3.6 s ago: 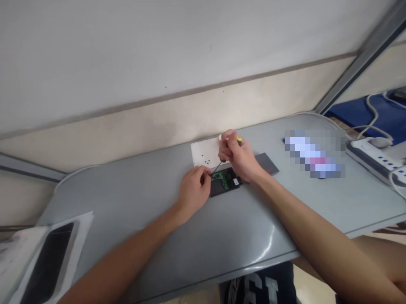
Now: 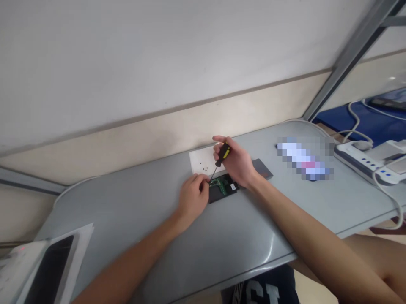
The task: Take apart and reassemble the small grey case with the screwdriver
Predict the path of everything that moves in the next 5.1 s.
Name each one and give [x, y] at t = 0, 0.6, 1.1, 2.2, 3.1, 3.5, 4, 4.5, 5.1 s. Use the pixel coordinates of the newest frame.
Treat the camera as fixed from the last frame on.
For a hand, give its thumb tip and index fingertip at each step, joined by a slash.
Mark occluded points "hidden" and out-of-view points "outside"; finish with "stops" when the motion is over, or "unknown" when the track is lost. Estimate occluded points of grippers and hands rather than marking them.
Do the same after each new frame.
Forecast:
black and yellow screwdriver: [220, 159] [220, 160] [225, 149] [231, 155] [258, 174] [263, 177] [241, 193] [236, 191] [243, 160]
grey case cover: [259, 170] [259, 170] [259, 170] [259, 170] [253, 175] [250, 177] [229, 189] stops
case base with green circuit board: [221, 187] [221, 187] [222, 187] [223, 187] [221, 188] [223, 188] [214, 191] hidden hidden
left hand: [204, 182]/[210, 183] [203, 182]/[209, 184] [204, 182]/[210, 185] [211, 181]/[211, 176] [206, 176]/[208, 182] [210, 179]/[211, 187] [210, 178]/[212, 185] [211, 180]/[211, 187] [215, 181]/[216, 182]
right hand: [229, 135]/[219, 142] [224, 137]/[222, 150] [228, 138]/[231, 142] [239, 139]/[238, 146] [248, 184]/[242, 168] [251, 183]/[243, 171] [232, 202]/[222, 183] [229, 205]/[217, 187] [259, 137]/[248, 153]

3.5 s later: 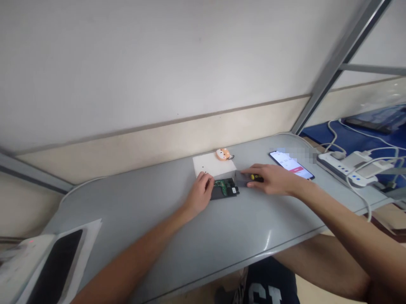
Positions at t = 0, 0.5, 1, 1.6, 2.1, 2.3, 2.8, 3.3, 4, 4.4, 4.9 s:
black and yellow screwdriver: [258, 178] [239, 192] [235, 190] [241, 163] [239, 165] [238, 165] [251, 160] [255, 160] [254, 164] [243, 164] [246, 157]
grey case cover: [247, 178] [229, 188] [225, 189] [227, 188] [227, 188] [226, 188] [227, 187] [222, 183] stops
left hand: [212, 180]/[213, 187] [212, 179]/[214, 185] [213, 180]/[213, 186] [217, 181]/[218, 182] [219, 183]/[216, 186] [219, 183]/[216, 186] [225, 199]/[225, 188] [208, 178]/[213, 186] [221, 191]/[226, 185] [221, 191]/[230, 184] [217, 191]/[231, 184]
right hand: [248, 184]/[241, 174] [232, 200]/[223, 184] [229, 202]/[219, 187] [254, 144]/[245, 157] [250, 146]/[242, 160] [249, 146]/[240, 160] [266, 143]/[257, 155] [270, 141]/[261, 153] [269, 140]/[259, 155] [237, 147]/[239, 160] [253, 133]/[246, 151]

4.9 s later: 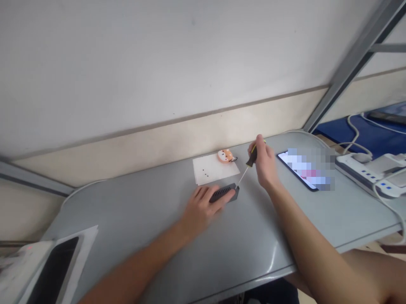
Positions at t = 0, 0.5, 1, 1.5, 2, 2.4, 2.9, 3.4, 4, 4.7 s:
black and yellow screwdriver: [250, 162] [228, 163] [233, 158] [234, 166] [233, 167] [237, 165] [227, 163] [234, 158] [238, 158] [240, 157]
grey case cover: [224, 191] [225, 190] [227, 185] [227, 183] [227, 184] [227, 183] [226, 183] [224, 180] [227, 182] [228, 188]
case base with green circuit board: [228, 197] [225, 199] [229, 192] [229, 191] [229, 191] [228, 190] [228, 191] [226, 189] [228, 193] [230, 197]
tiny black screw: [205, 173] [205, 173] [205, 173] [205, 173] [205, 173] [205, 173] [207, 174] [211, 167] [216, 168] [219, 167]
tiny black screw: [208, 177] [208, 177] [210, 170] [216, 190] hidden hidden hidden hidden hidden hidden
left hand: [217, 199]/[233, 192] [213, 208]/[223, 194] [219, 197]/[219, 192] [220, 197]/[213, 188] [219, 195]/[216, 191] [217, 194]/[218, 192] [218, 194]/[218, 192] [214, 188]/[214, 188] [215, 184]/[214, 185] [228, 216]/[227, 187]
right hand: [259, 134]/[251, 154] [236, 147]/[232, 161] [247, 142]/[238, 155] [241, 145]/[236, 158] [239, 146]/[235, 160] [244, 144]/[238, 157] [233, 149]/[231, 162] [248, 142]/[240, 153] [251, 141]/[244, 153] [254, 141]/[247, 151]

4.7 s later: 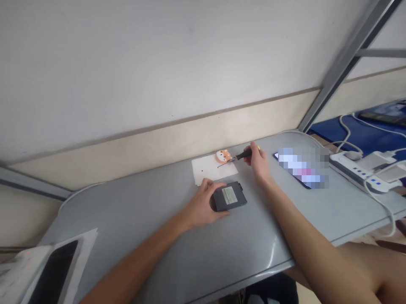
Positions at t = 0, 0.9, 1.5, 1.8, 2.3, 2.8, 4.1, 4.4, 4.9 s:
black and yellow screwdriver: [238, 157] [230, 166] [230, 167] [231, 166] [227, 162] [222, 163] [240, 163] stops
grey case cover: [227, 187] [224, 195] [224, 195] [224, 195] [225, 195] [217, 189] stops
left hand: [227, 215]/[226, 186] [202, 186]/[209, 185] [209, 193]/[210, 191] [209, 194]/[211, 192] [217, 201]/[216, 193] [208, 194]/[207, 187] [215, 192]/[224, 183] stops
right hand: [252, 141]/[245, 152] [238, 147]/[233, 159] [237, 148]/[232, 160] [237, 147]/[233, 160] [235, 147]/[231, 158] [229, 152]/[225, 159] [245, 146]/[241, 155] stops

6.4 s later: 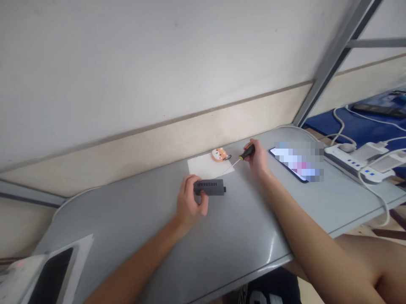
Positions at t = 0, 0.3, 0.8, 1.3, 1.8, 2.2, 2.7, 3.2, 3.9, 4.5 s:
black and yellow screwdriver: [244, 155] [246, 154] [255, 154] [255, 154] [270, 194] [253, 197] [251, 190] [252, 185] [254, 184] [259, 178]
grey case cover: [209, 187] [222, 183] [224, 183] [227, 185] [230, 189] stops
left hand: [202, 191]/[203, 181] [212, 192]/[210, 183] [213, 193]/[214, 184] [213, 192]/[214, 179] [216, 195]/[219, 186] [217, 202]/[224, 194] [223, 204]/[225, 201] [199, 175]/[201, 174] [189, 181]/[199, 176] [222, 200]/[224, 187]
right hand: [250, 139]/[246, 148] [255, 139]/[250, 148] [269, 133]/[261, 146] [267, 135]/[261, 145] [289, 178]/[277, 187] [263, 179]/[257, 190] [267, 172]/[256, 183] [269, 168]/[259, 178] [272, 167]/[260, 177] [280, 165]/[267, 173]

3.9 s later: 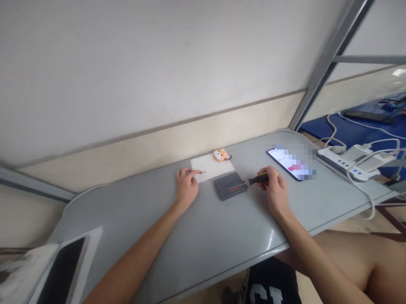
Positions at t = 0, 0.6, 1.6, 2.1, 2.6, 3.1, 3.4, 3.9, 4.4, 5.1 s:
black and yellow screwdriver: [252, 181] [257, 175] [250, 180] [251, 174] [240, 179] [243, 177] [244, 177] [250, 178] [264, 186] [259, 186]
grey case cover: [230, 186] [230, 185] [216, 200] [221, 200] [221, 199] [219, 199] [219, 199] [220, 199] [223, 194] [224, 190]
left hand: [192, 179]/[202, 174] [223, 196]/[225, 184] [209, 183]/[215, 186] [216, 189]/[215, 187] [215, 184]/[216, 183] [200, 175]/[202, 176] [199, 175]/[202, 173] [209, 188]/[216, 182] [223, 208]/[226, 185] [219, 205]/[219, 192]
right hand: [268, 165]/[258, 175] [275, 163]/[264, 171] [262, 167]/[255, 177] [262, 167]/[256, 172] [255, 169]/[246, 175] [259, 167]/[249, 173] [259, 167]/[250, 174] [266, 165]/[255, 174] [276, 169]/[269, 181] [273, 175]/[265, 184]

